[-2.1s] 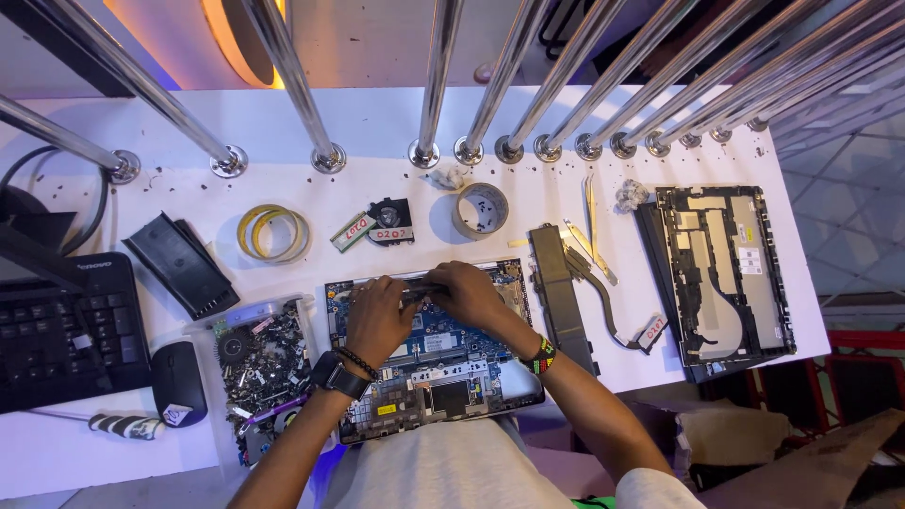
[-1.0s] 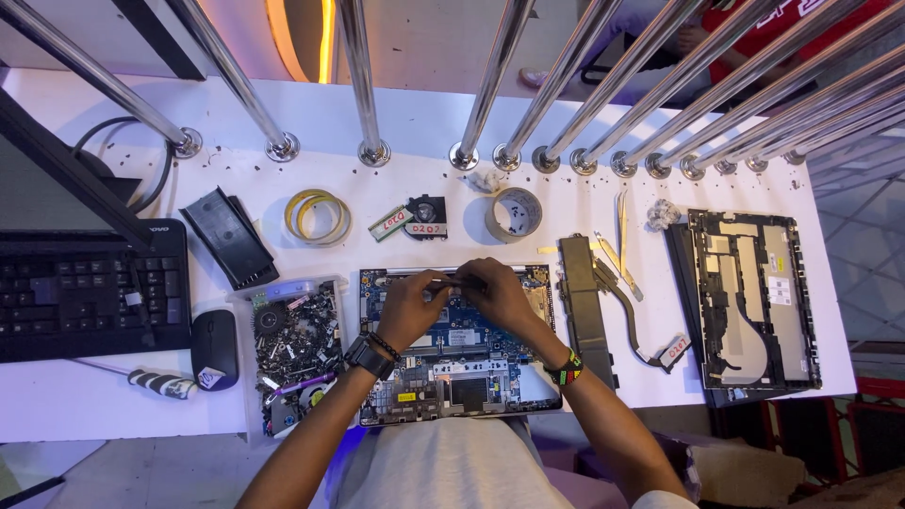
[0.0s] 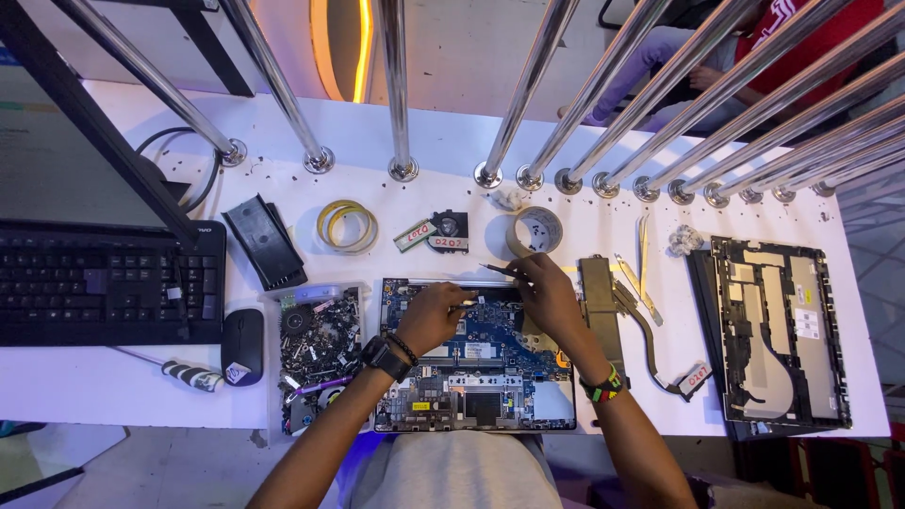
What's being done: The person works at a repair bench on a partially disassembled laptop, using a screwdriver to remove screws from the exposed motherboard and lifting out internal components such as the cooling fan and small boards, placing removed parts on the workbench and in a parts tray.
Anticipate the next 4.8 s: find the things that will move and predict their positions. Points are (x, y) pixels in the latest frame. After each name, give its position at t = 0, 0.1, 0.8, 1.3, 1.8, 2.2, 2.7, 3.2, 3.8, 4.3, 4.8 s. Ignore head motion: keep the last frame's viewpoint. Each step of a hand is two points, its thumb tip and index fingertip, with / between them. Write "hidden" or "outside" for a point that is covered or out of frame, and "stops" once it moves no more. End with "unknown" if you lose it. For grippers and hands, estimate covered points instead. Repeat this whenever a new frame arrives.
right hand: (516, 283)/(507, 269) (509, 276)/(499, 264) (486, 302)/(477, 289) (488, 312)/(478, 293) (488, 300)/(483, 292) (491, 296)/(493, 286) (487, 303)/(487, 287) (482, 308)/(480, 289) (488, 304)/(482, 299) stops

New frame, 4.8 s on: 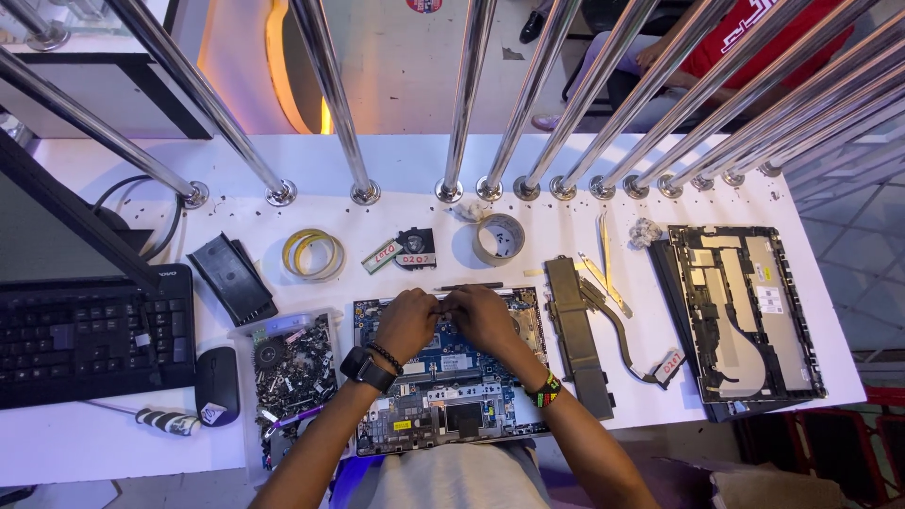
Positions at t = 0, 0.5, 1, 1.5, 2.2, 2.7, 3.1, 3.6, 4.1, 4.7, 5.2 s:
left hand: (435, 315)/(435, 314) (439, 331)/(442, 300) (431, 337)/(436, 311) (418, 346)/(417, 327) (418, 361)/(414, 333) (421, 344)/(417, 324) (434, 315)/(425, 300) (426, 307)/(423, 302) (429, 314)/(427, 308) (429, 315)/(425, 309) (432, 309)/(420, 299)
right hand: (452, 315)/(449, 310) (453, 307)/(447, 301) (458, 305)/(452, 297) (434, 317)/(432, 312) (424, 318)/(427, 313) (436, 315)/(435, 310) (437, 316)/(437, 310) (436, 318)/(432, 312) (430, 313)/(427, 313) (432, 313)/(427, 314) (437, 319)/(433, 313)

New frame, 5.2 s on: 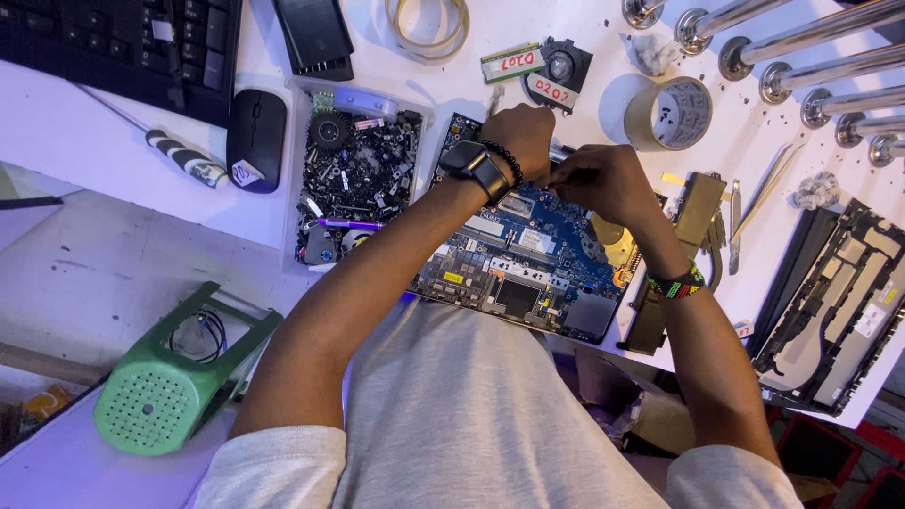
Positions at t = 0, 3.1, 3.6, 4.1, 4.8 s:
left hand: (544, 170)/(536, 151) (556, 196)/(554, 189) (547, 199)/(555, 193) (565, 211)/(565, 200) (569, 217)/(568, 210)

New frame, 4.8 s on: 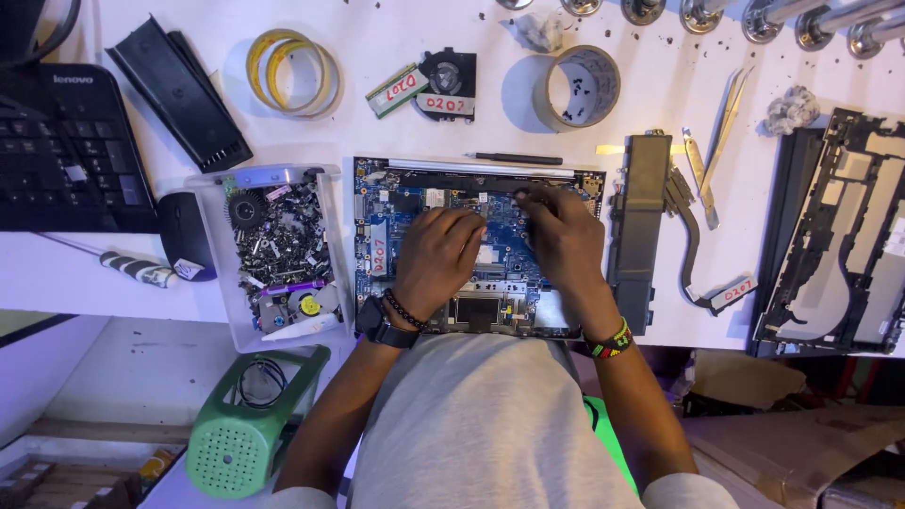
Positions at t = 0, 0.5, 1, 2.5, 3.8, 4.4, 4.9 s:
left hand: (485, 228)/(483, 220) (493, 208)/(498, 193) (497, 202)/(506, 198) (515, 201)/(510, 201) (517, 201)/(513, 192) (520, 198)/(516, 191) (542, 209)/(541, 203)
right hand: (526, 212)/(521, 202) (554, 210)/(557, 201) (535, 207)/(523, 203) (533, 199)/(524, 198) (529, 206)/(526, 197) (592, 197)/(612, 191) (615, 258)/(630, 259)

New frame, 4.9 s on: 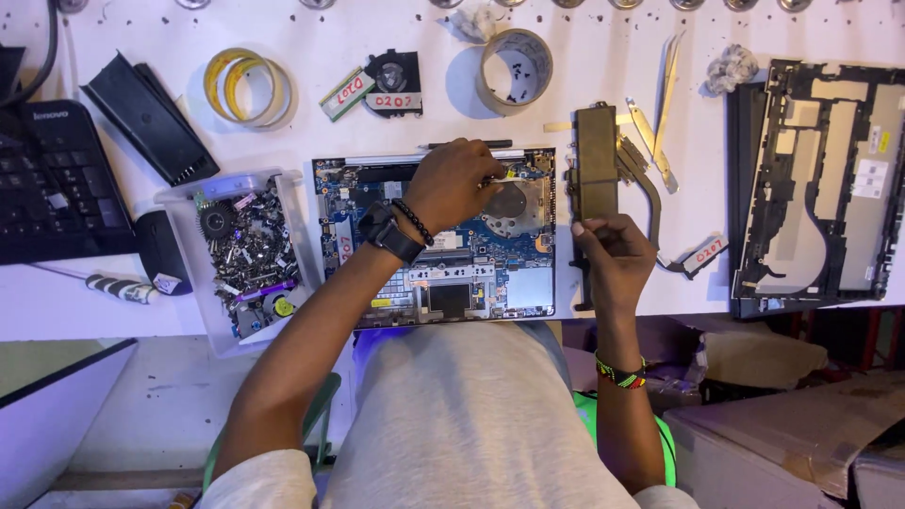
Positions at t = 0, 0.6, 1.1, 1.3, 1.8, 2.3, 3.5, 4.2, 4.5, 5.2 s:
left hand: (496, 187)/(496, 181) (506, 191)/(506, 186) (483, 180)/(478, 174) (484, 211)/(481, 203) (482, 216)/(487, 194) (485, 220)/(490, 191) (365, 309)/(369, 296) (271, 313)/(277, 294) (307, 327)/(306, 309) (321, 197)/(316, 161)
right hand: (572, 224)/(586, 223) (575, 233)/(589, 233) (569, 238)/(580, 233) (560, 238)/(571, 232) (514, 232)/(527, 227) (510, 226)/(522, 224) (388, 236)/(390, 218) (338, 233)/(337, 218) (391, 226)/(392, 208) (592, 214)/(603, 209)

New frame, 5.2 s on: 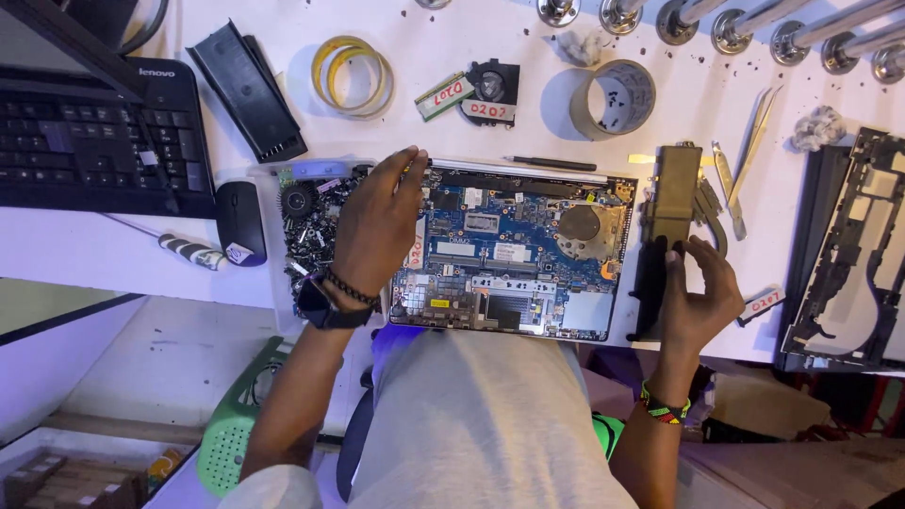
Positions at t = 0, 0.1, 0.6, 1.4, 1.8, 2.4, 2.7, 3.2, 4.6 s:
left hand: (419, 192)/(425, 158) (420, 189)/(429, 164) (418, 210)/(420, 192) (421, 174)/(435, 158) (429, 147)/(435, 136) (407, 185)/(434, 139) (419, 165)/(441, 126) (440, 153)/(438, 98) (428, 185)/(423, 176)
right hand: (672, 249)/(685, 246) (675, 251)/(688, 247) (546, 242)/(553, 216) (456, 182)/(443, 170) (449, 194)/(439, 190) (447, 197)/(435, 186) (437, 199)/(435, 192) (432, 198)/(427, 193) (432, 197)/(434, 189)

